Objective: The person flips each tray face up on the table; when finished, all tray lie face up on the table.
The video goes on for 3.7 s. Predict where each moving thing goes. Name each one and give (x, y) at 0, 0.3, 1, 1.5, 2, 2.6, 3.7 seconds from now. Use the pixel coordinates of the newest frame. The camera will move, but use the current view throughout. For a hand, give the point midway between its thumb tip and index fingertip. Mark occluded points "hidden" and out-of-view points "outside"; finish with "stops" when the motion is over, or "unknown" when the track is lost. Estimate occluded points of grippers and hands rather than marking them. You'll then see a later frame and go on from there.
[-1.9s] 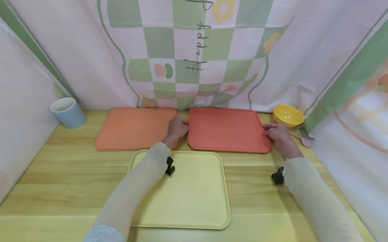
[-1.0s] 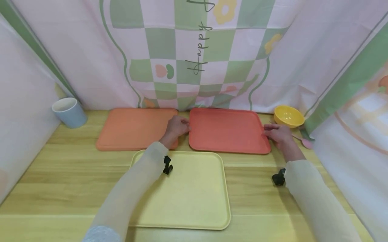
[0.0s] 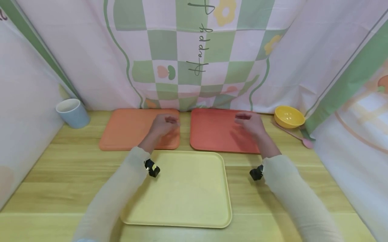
left hand: (187, 122) (182, 121) (172, 120) (155, 120) (144, 121) (124, 121) (109, 121)
right hand: (244, 117) (235, 115) (211, 115) (199, 118) (191, 119) (186, 119) (183, 117)

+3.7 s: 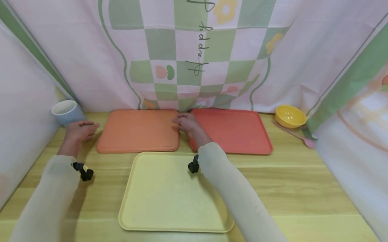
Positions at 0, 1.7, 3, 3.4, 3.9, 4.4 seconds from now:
orange tray: (139, 130) (137, 126) (132, 118) (133, 115) (136, 112) (139, 111)
left hand: (106, 124) (110, 114) unknown
right hand: (182, 118) (181, 109) (183, 93) (187, 91) (188, 92) (194, 99)

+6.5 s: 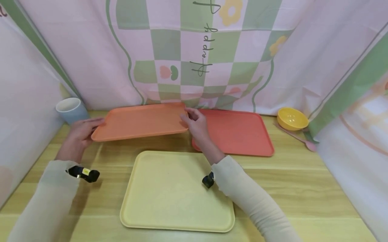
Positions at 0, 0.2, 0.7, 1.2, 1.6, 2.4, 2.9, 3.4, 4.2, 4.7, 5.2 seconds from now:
orange tray: (144, 122) (144, 122) (145, 123) (143, 126) (145, 128) (143, 127) (141, 128) stops
left hand: (114, 119) (115, 120) (116, 118) (115, 120) (118, 122) (116, 122) (115, 123) (116, 125) stops
right hand: (190, 112) (191, 112) (194, 113) (192, 119) (194, 122) (190, 122) (188, 122) (186, 123) (185, 127) stops

